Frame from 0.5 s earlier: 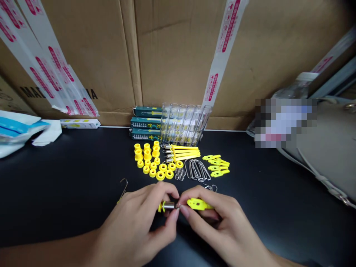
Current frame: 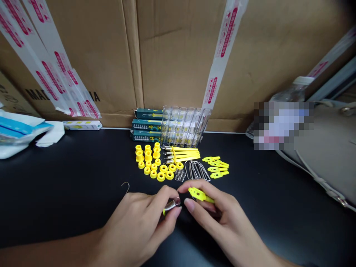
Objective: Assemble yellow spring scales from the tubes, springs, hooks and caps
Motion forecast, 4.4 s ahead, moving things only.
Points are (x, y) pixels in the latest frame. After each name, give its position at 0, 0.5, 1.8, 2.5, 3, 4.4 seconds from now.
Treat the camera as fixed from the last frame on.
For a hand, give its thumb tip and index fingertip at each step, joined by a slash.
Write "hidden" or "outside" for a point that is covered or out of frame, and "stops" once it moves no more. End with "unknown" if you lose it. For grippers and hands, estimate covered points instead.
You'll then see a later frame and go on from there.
yellow rod assembly with metal tip and hook: (166, 208) (160, 199) (162, 205) (169, 204) (169, 207) (169, 196)
flat neon-yellow plastic tab: (200, 195) (185, 194) (189, 197) (186, 197) (190, 205) (189, 200)
left hand: (174, 205)/(176, 208) (172, 199)/(175, 198) (178, 205)/(177, 202) (174, 207)/(175, 214) (170, 208)/(171, 220) (171, 196)/(165, 215)
right hand: (185, 197)/(177, 196) (185, 203)/(177, 185) (185, 206)/(177, 198) (182, 203)/(178, 212) (177, 203)/(176, 216) (177, 199)/(171, 206)

